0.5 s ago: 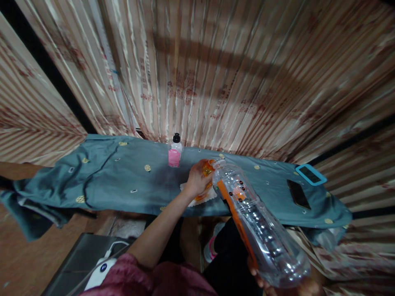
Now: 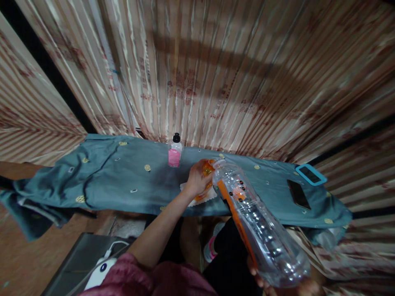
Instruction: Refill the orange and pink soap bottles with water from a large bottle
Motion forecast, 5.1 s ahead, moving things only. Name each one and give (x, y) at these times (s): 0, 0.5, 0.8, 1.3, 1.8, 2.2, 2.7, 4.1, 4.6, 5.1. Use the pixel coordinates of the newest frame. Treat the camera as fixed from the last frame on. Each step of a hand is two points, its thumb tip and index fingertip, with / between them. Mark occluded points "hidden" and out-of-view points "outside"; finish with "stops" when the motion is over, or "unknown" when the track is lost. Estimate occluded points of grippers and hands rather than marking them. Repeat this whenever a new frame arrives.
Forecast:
large clear bottle with orange handle: hidden hidden (257, 219) (253, 218) (258, 223) (257, 224) (252, 218) (240, 208) (225, 207) (187, 209)
left hand: (217, 169)/(213, 165) (216, 170)/(212, 165) (216, 169)/(212, 165) (216, 168)/(212, 164) (216, 168)/(212, 162) (214, 168)/(212, 163) (214, 169)/(212, 164) (214, 167)/(209, 155) (194, 174)/(194, 162) (183, 206)/(181, 201)

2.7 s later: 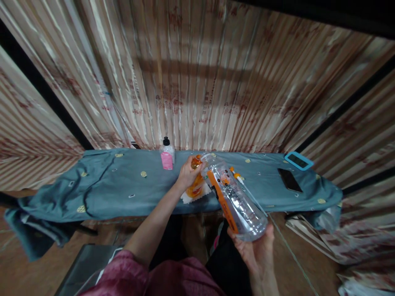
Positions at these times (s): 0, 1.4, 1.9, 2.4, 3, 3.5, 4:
large clear bottle with orange handle: (235, 198) (226, 192) (213, 191) (176, 194) (152, 172) (155, 172) (155, 175)
left hand: (202, 164)/(200, 160) (201, 162)/(196, 153) (181, 168)/(182, 159) (171, 193)/(172, 192) (162, 177)/(146, 170) (164, 180)/(150, 172) (163, 191)/(143, 178)
right hand: (268, 225)/(246, 212) (255, 214)/(224, 204) (247, 220)/(212, 207) (205, 223)/(185, 205) (205, 209)/(205, 202) (233, 185)/(237, 179) (233, 176)/(238, 173)

